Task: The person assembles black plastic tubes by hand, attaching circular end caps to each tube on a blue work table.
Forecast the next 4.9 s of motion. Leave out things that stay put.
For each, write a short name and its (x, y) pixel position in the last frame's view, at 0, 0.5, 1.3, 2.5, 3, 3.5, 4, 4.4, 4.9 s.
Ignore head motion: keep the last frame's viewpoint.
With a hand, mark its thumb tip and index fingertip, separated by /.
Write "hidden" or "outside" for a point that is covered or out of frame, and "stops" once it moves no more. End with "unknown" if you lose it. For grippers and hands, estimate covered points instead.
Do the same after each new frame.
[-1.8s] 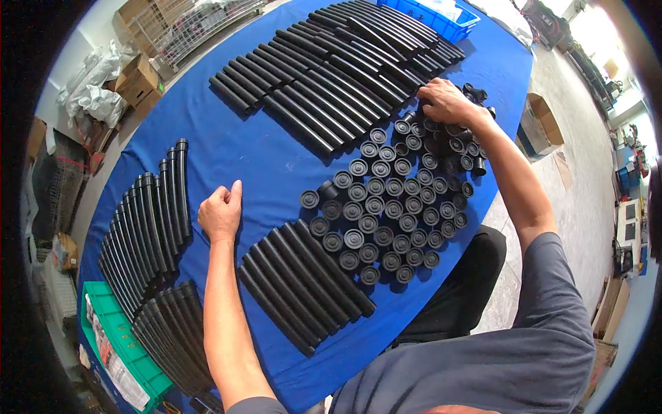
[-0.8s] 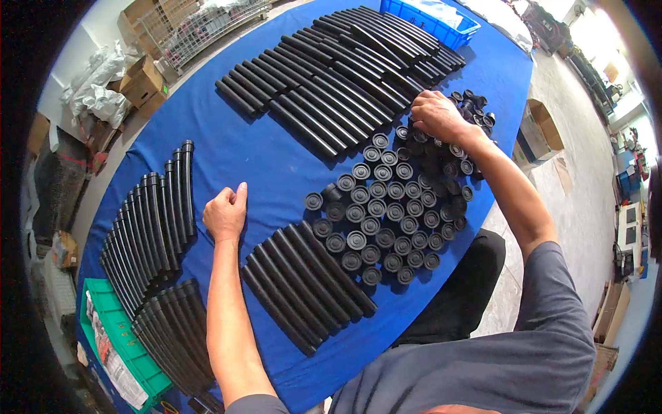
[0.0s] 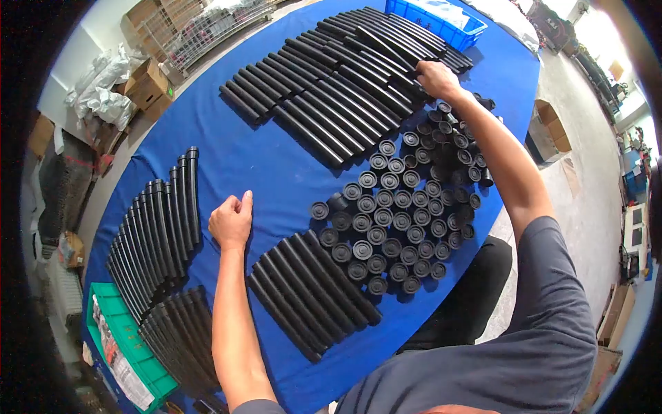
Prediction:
black plastic tube: (389, 48) (384, 47) (414, 42) (454, 82) (384, 349) (260, 356) (263, 321) (270, 322) (270, 320)
left hand: (249, 192)/(239, 213) (248, 192)/(239, 213) (247, 192)/(237, 212) (244, 192)/(239, 205) (265, 347)/(258, 337) (289, 370)/(270, 363) (271, 326)/(251, 319) (279, 332)/(261, 324) (264, 322)/(250, 317)
right hand: (420, 77)/(420, 72) (410, 68)/(412, 67) (439, 39)/(435, 35) (442, 90)/(447, 74) (379, 356)/(372, 345) (370, 383)/(347, 363) (453, 224)/(446, 214) (467, 194)/(458, 186) (465, 198)/(458, 193)

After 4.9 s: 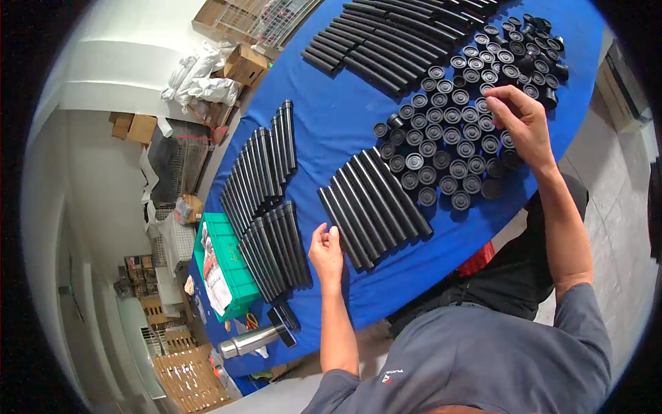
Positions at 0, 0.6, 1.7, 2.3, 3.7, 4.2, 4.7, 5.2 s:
black plastic tube: (318, 63) (318, 63) (314, 91) (316, 238) (330, 278) (374, 295) (396, 305) (395, 327)
black plastic tube: (323, 57) (323, 57) (318, 93) (325, 237) (336, 243) stops
round black end cap: (491, 189) (491, 189) (491, 189) (491, 189) (487, 190) (487, 212) (476, 220) (476, 220)
left hand: (333, 228)/(325, 225) (333, 73)/(322, 62) (313, 113)/(314, 88) (333, 256)/(308, 235) (342, 278)/(342, 277) (390, 302)/(386, 297) (405, 317)/(399, 307) (385, 344)/(398, 326)
right hand: (490, 100)/(484, 97) (485, 82)/(485, 77) (473, 91)/(473, 87) (460, 111)/(460, 104) (484, 211)/(493, 183) (484, 220)/(490, 203) (458, 265)/(469, 233) (399, 335)/(385, 321)

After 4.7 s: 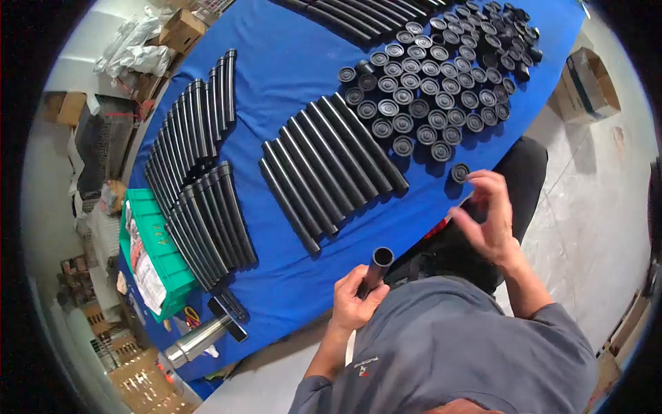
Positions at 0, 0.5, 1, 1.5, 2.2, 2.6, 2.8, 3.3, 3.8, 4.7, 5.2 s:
black plastic tube: (374, 274) (378, 301) (380, 302) (376, 305) (376, 293) (377, 294) (378, 292) (351, 274) (344, 278) stops
round black end cap: (460, 173) (460, 173) (460, 173) (460, 173) (460, 173) (460, 173) (460, 173) (460, 173) (460, 173) (410, 255) (408, 259)
left hand: (387, 287)/(378, 276) (370, 322)/(375, 300) (363, 310)/(378, 298) (350, 319)/(363, 289) (373, 314)/(372, 286) (371, 315)/(376, 301) (372, 309)/(378, 301) (324, 293)/(326, 272) (353, 286)/(349, 261) (367, 287)/(356, 265) (366, 281)/(358, 263)
right hand: (447, 220)/(460, 183) (391, 309)/(369, 294) (391, 307)/(374, 295) (393, 299)/(380, 278) (388, 302)/(368, 276) (389, 303)/(381, 285) (388, 303)/(378, 277) (386, 277)/(380, 256) (445, 205)/(462, 168) (411, 268)/(401, 246) (410, 272)/(400, 248)

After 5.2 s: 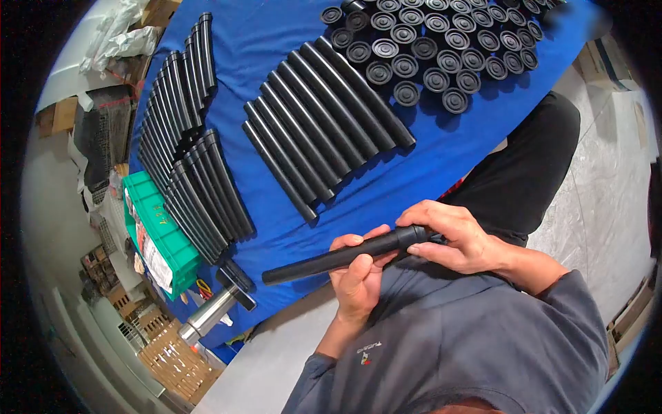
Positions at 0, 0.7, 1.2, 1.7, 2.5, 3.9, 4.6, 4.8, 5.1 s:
black plastic tube: (341, 259) (322, 256) (317, 237) (308, 232) (293, 220) (300, 215) (297, 212) (305, 217) (315, 183)
round black end cap: (413, 237) (396, 229) (388, 192) (383, 186) hidden hidden hidden (382, 189) (394, 143)
left hand: (364, 259)/(356, 237) (330, 266)/(326, 226) (313, 248)/(307, 221) (302, 242)/(298, 213) (292, 228)/(287, 207) (285, 221)/(289, 199) (286, 221)/(278, 201) (294, 231)/(280, 207) (213, 244)/(202, 228)
right hand: (415, 252)/(403, 224) (389, 249)/(371, 222) (380, 219)/(359, 194) (374, 215)/(345, 187) (369, 214)/(342, 188) (373, 207)/(349, 179) (371, 210)/(359, 181) (381, 211)/(365, 187) (389, 168)/(367, 145)

